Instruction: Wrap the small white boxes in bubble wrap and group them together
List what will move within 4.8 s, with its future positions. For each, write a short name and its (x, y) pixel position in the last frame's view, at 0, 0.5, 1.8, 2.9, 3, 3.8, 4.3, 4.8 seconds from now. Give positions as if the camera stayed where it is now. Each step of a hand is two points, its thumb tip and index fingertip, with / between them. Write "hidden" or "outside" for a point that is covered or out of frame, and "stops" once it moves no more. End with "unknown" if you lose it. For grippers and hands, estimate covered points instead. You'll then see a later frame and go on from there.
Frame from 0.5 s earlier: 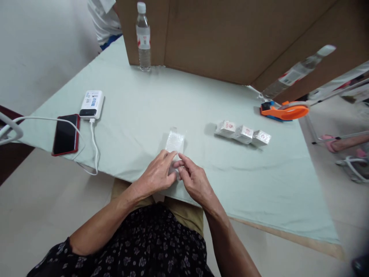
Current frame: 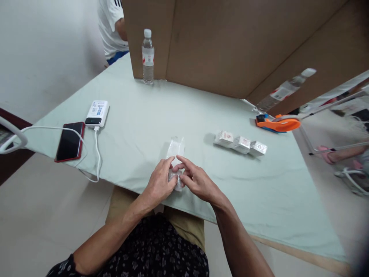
small white box in bubble wrap: (175, 160) (175, 161) (173, 182) (175, 163) (175, 164) (174, 165) (177, 168) (178, 168)
left hand: (174, 175)/(176, 158) (174, 175)/(180, 170) (166, 183)/(175, 168) (173, 170)/(168, 147) (174, 172)/(168, 147) (176, 172)/(173, 147) (175, 165)/(171, 147) (179, 165)/(176, 148)
right hand: (184, 175)/(175, 156) (185, 158)/(186, 153) (177, 183)/(169, 180) (180, 167)/(185, 150) (180, 170)/(184, 156) (180, 169)/(184, 148) (183, 158)/(181, 149) (195, 147)/(192, 145)

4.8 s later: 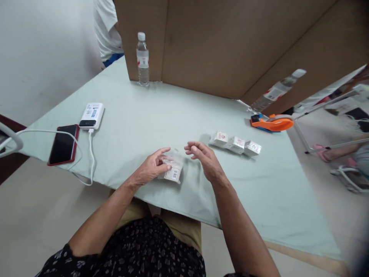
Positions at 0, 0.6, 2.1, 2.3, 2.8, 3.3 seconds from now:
small white box in bubble wrap: (172, 169) (177, 166) (176, 166) (176, 167) (219, 157) (220, 157)
left hand: (173, 166)/(172, 149) (179, 159)/(178, 148) (170, 167)/(171, 151) (172, 166)/(173, 153) (175, 173)/(179, 162) (168, 195)/(176, 189)
right hand: (189, 147)/(186, 146) (180, 156)/(180, 161) (173, 173)/(174, 157) (173, 173)/(172, 161) (219, 159)/(221, 151) (215, 211)/(212, 204)

